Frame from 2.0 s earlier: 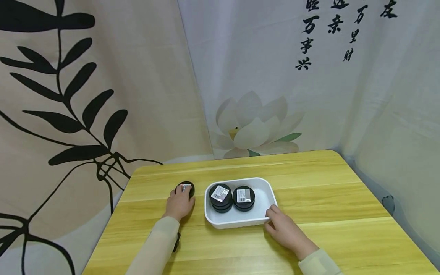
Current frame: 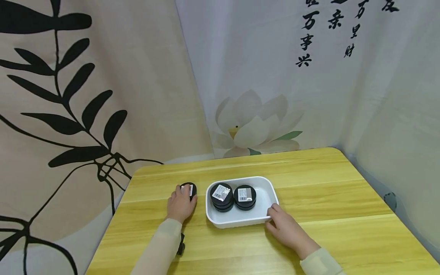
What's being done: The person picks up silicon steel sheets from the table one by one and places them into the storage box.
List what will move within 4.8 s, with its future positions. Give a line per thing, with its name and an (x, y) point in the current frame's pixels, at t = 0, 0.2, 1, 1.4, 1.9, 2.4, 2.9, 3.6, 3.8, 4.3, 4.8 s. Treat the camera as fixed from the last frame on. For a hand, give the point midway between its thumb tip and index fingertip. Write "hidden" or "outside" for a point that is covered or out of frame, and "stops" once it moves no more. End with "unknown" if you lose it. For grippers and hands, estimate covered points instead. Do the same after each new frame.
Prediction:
black round steel sheet with barcode label: (188, 190) (188, 190) (189, 192) (192, 187) (196, 184) (203, 183) (210, 183) (221, 188) (223, 190) (227, 194) (227, 195)
left hand: (189, 190) (189, 191) (189, 192) (191, 188) (195, 184) (203, 184) (210, 185) (220, 190) (223, 192) (227, 195) (227, 196)

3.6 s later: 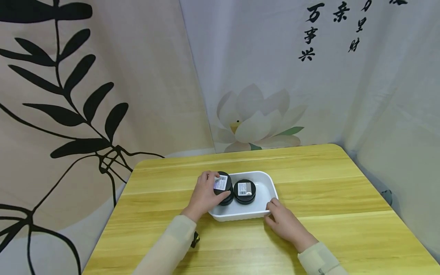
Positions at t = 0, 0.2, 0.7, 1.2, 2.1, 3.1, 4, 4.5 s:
black round steel sheet with barcode label: (221, 183) (223, 184) (227, 189) (227, 189) (227, 189) (225, 187) (222, 184) (222, 184)
left hand: (220, 184) (223, 186) (227, 190) (227, 191) (227, 190) (226, 189) (222, 186) (222, 186)

